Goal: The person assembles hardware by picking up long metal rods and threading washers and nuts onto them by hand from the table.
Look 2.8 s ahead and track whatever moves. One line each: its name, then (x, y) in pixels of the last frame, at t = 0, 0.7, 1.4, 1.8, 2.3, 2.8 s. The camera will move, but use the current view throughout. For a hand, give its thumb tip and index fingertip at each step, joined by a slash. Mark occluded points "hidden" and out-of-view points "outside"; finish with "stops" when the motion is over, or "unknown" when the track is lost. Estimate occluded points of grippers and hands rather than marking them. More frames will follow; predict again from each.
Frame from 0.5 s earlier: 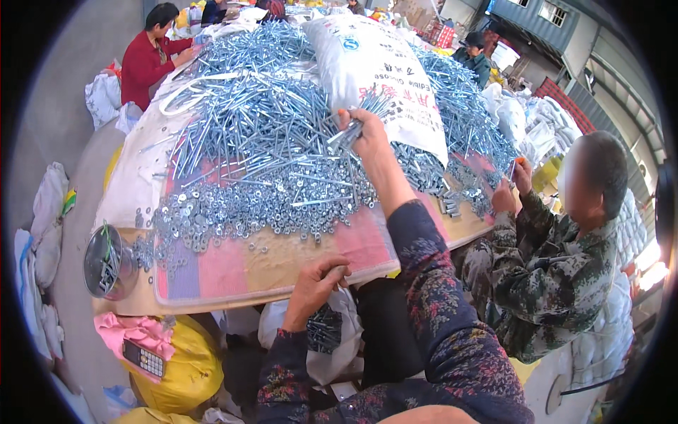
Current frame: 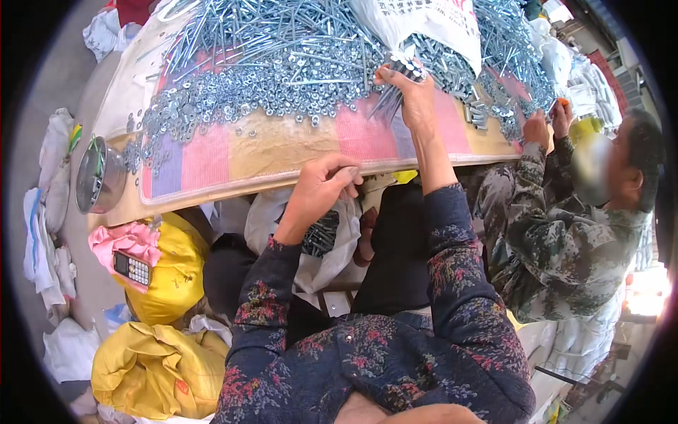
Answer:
bundle of long metal rods: (398, 83) (376, 146) (301, 236) (226, 239) (204, 240) (214, 240)
left hand: (352, 169)/(358, 167) (376, 115)/(385, 112) (315, 225)/(324, 219) (211, 217)/(225, 203) (192, 216)/(203, 211) (205, 205)/(214, 200)
right hand: (385, 70)/(385, 63) (373, 206)/(404, 143) (306, 175)/(303, 174) (240, 206)/(229, 199) (185, 133)/(187, 120) outside

